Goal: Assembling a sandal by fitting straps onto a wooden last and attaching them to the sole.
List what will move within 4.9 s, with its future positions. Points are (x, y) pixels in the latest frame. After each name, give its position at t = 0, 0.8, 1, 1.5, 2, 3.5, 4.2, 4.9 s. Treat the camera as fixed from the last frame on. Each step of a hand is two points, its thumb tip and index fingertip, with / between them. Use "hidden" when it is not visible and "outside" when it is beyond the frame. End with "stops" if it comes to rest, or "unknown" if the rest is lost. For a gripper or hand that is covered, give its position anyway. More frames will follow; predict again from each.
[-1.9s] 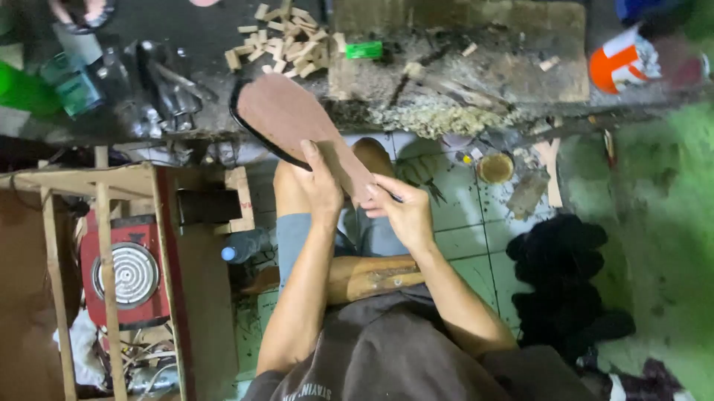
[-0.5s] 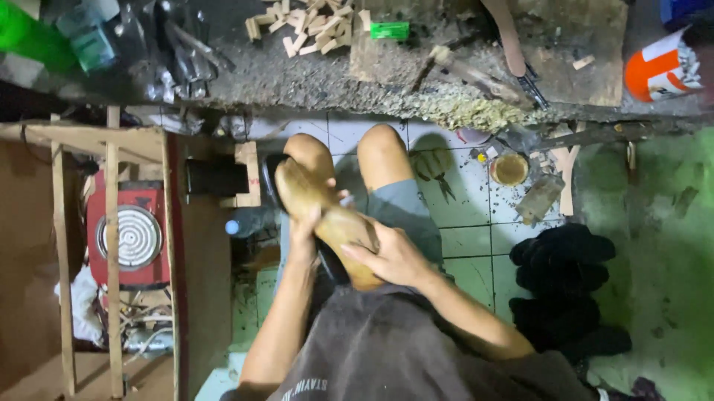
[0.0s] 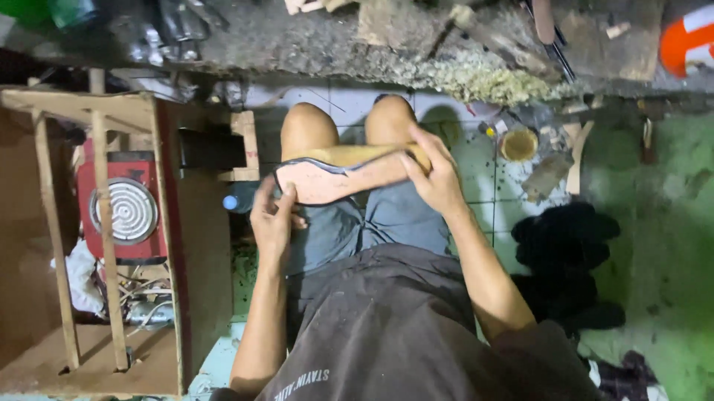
wooden shoe last: (351, 156) (366, 152) (357, 159) (369, 187) (361, 172) (349, 194) (377, 231) (393, 226)
black-edged sandal sole: (344, 179) (354, 176) (361, 190) (356, 224) (352, 238) (296, 119) hidden hidden
thin black heel band: hidden hidden (401, 138) (388, 160) (365, 196) (397, 267) hidden hidden
left hand: (290, 187)/(276, 177) (303, 177)/(268, 156) (371, 204)/(351, 130) (375, 221)/(358, 154) (376, 206)/(323, 157) (344, 200)/(342, 141) (368, 210)/(401, 186) (391, 195)/(366, 175)
right hand: (404, 156)/(411, 128) (410, 162)/(417, 145) (388, 183)/(391, 161) (413, 161)/(417, 142) (416, 171)/(411, 163) (370, 251)/(409, 211) (401, 202)/(416, 149) (466, 131)/(469, 154)

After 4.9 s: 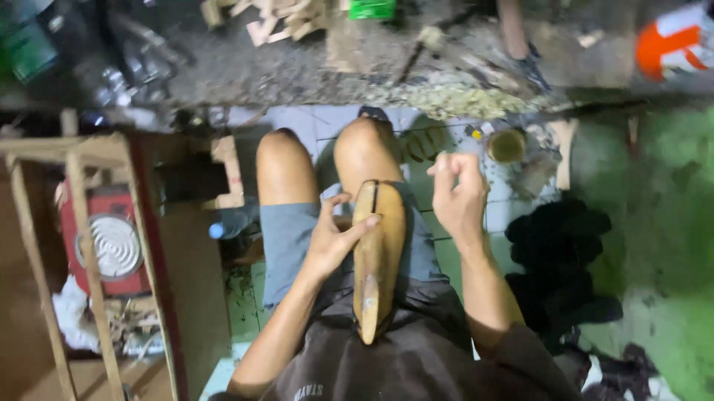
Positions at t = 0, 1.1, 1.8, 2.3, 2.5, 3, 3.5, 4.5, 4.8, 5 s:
wooden shoe last: (377, 254) (380, 259) (380, 259) (380, 259) (380, 259) (380, 259) (380, 259) (380, 259) (380, 259) (385, 266)
pink insole liner: (512, 25) (536, 21) (580, 25) (581, 15) stops
plain black strap: hidden hidden hidden hidden hidden (412, 150) (374, 189) (377, 218) (375, 215) (385, 231)
braided black strap: hidden (517, 47) (517, 47) (468, 31) (437, 22) (460, 40) (486, 60) stops
bunch of black straps: (533, 71) (533, 71) (533, 71) (520, 27) (455, 32) (466, 36) (501, 24) hidden hidden hidden
left hand: (373, 223)/(348, 200) (328, 219)/(329, 210) (334, 213)/(335, 204) (389, 148)/(390, 146) (453, 46)/(451, 61) (424, 134)/(433, 141) (388, 187)/(390, 171) (365, 212)/(365, 218) (350, 210)/(350, 208) (354, 218)/(356, 210)
right hand: (442, 156)/(448, 178) outside (609, 7)/(612, 9) (522, 14)/(522, 3) (467, 66)/(467, 66) (511, 2)/outside (418, 144)/(406, 136) (415, 225)/(414, 222) (408, 224)/(411, 223) (413, 226)/(419, 224)

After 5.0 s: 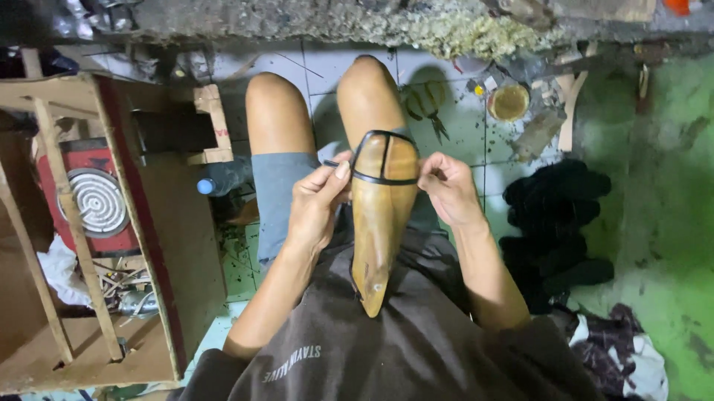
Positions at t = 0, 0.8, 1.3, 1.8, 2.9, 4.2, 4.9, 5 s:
wooden shoe last: (382, 217) (388, 231) (382, 234) (360, 229) (328, 258) (315, 185) (315, 190) (318, 191)
black-edged sandal sole: (385, 134) (362, 213) (357, 207) (354, 154) (306, 201) (332, 156) (334, 152) (339, 161)
thin black heel band: hidden (352, 296) (350, 294) hidden hidden (339, 209) (339, 210) (342, 214)
plain black strap: (382, 180) (382, 198) (378, 206) (363, 205) (322, 233) (304, 145) (305, 144) (344, 131)
wooden-handled hammer: (513, 9) (513, 9) (513, 9) (513, 9) hidden (484, 81) (378, 217) (343, 162)
left hand: (349, 164)/(351, 157) (351, 176)/(358, 179) (352, 183)/(359, 168) (347, 211)/(340, 180) (312, 244)/(296, 182) (327, 85)/(336, 91) (329, 83)/(339, 95) (328, 87)/(338, 100)
right hand: (411, 176)/(418, 175) (431, 187)/(426, 175) (424, 192)/(424, 182) (401, 190)/(404, 184) (347, 203)/(340, 202) (426, 105)/(432, 89) (386, 208)/(375, 181) (348, 175)/(356, 160)

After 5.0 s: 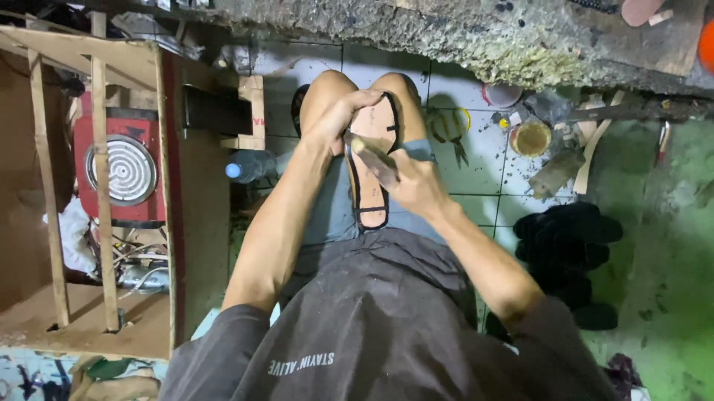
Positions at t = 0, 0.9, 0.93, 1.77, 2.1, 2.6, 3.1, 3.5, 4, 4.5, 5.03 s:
wooden shoe last: (353, 184) (356, 155) (350, 154) (371, 157) (411, 215) (429, 213) (448, 199) (441, 205) stops
black-edged sandal sole: (373, 162) (325, 169) (322, 168) hidden hidden hidden hidden hidden hidden hidden hidden
thin black heel band: (373, 209) (398, 211) (399, 213) hidden hidden (386, 277) (397, 265) stops
plain black strap: (392, 128) (312, 122) (308, 121) (351, 119) (413, 174) (441, 169) (460, 157) (470, 156) stops
braided black strap: outside outside outside outside outside outside (495, 29) (459, 87) (446, 192) (430, 132) (438, 144)
bunch of black straps: hidden outside outside outside outside outside (534, 5) (514, 17) outside outside hidden
wooden-handled hammer: (376, 163) (532, 6) stops
left hand: (378, 88)/(380, 104) (257, 97)/(289, 65) (252, 97)/(284, 60) (290, 122)/(363, 94) (368, 151)/(405, 155) (401, 160)/(411, 175) (413, 153)/(405, 160) (445, 83)/(442, 66) (437, 149)/(439, 131) (410, 133)/(417, 118) (398, 128)/(410, 125)
right hand: (380, 176)/(390, 163) (426, 158)/(396, 137) (429, 170)/(386, 150) (387, 284)/(392, 177) (407, 182)/(413, 171) outside unknown

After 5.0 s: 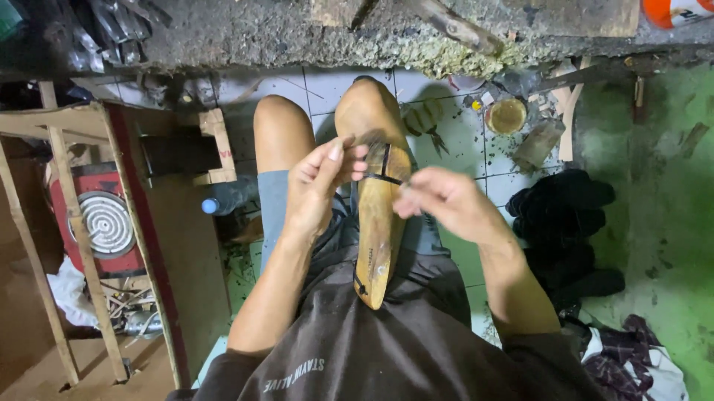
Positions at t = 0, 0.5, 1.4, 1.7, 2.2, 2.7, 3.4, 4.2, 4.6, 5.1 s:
wooden shoe last: (379, 223) (379, 223) (386, 229) (388, 241) (380, 256) (363, 262) (356, 247) (329, 159) (320, 161) (324, 155)
black-edged sandal sole: hidden hidden (359, 231) (366, 233) (364, 240) (345, 244) (348, 165) (347, 170) stops
thin black heel band: (360, 287) (360, 287) (362, 303) (362, 301) (356, 312) hidden hidden hidden hidden hidden
plain black strap: (384, 178) (387, 183) (392, 188) (395, 202) (384, 219) (365, 235) (358, 213) (359, 142) (352, 145) (353, 137)
braided black strap: (374, 162) (448, 182) (388, 193) (392, 206) (387, 224) (367, 238) (368, 226) (350, 142) (347, 153) (347, 149)
left hand: (340, 148)/(354, 141) (366, 164)/(376, 162) (353, 177)/(357, 190) (361, 189)/(360, 201) (359, 195)/(363, 207) (348, 207)/(353, 208) (332, 199)/(334, 203) (350, 180)/(356, 142) (351, 180)/(352, 148) (350, 179)/(347, 152)
right hand: (413, 186)/(402, 190) (400, 174)/(409, 164) (418, 199)/(421, 203) (428, 207)/(434, 206) (422, 218)/(431, 212) (404, 228)/(410, 219) (415, 231)/(419, 239) (361, 162)/(361, 179) (362, 178)/(360, 189) (358, 185)/(360, 195)

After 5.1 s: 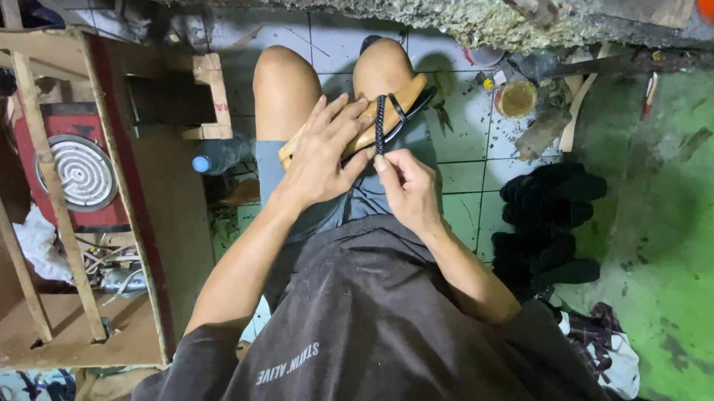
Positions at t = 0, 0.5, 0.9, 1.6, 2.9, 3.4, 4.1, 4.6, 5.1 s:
wooden shoe last: (359, 125) (360, 125) (343, 117) (341, 113) (367, 169) (363, 176) (343, 154) (329, 154) (353, 174)
black-edged sandal sole: (368, 147) (369, 145) (366, 114) (359, 117) (354, 148) (349, 154) (309, 158) (332, 122) (360, 78)
thin black heel band: hidden hidden hidden hidden (352, 202) (349, 208) (364, 206) (382, 242) hidden
plain black strap: (396, 107) (394, 107) (381, 88) (387, 89) hidden hidden (299, 102) (300, 106) (363, 129)
braided black strap: (380, 120) (377, 118) (358, 105) (362, 97) (368, 114) (339, 114) (295, 114) (305, 121) (351, 137)
wooden-handled hammer: (533, 11) (533, 11) (533, 11) (545, 129) (440, 145) (384, 150) outside stops
left hand: (371, 153)/(371, 123) (372, 150)/(371, 120) (366, 120)/(348, 92) (366, 161)/(338, 107) (341, 78)/(323, 80) (338, 78)/(309, 65) (249, 71)/(272, 61) (229, 94)/(313, 43) (307, 127)/(371, 126)
right hand: (379, 161)/(379, 171) (384, 153)/(381, 159) (396, 118)/(396, 126) (433, 98)/(432, 87) (479, 160)/(461, 152) (385, 155)/(393, 157) (408, 145)/(392, 115) (360, 235)/(385, 173) (383, 187)/(385, 159)

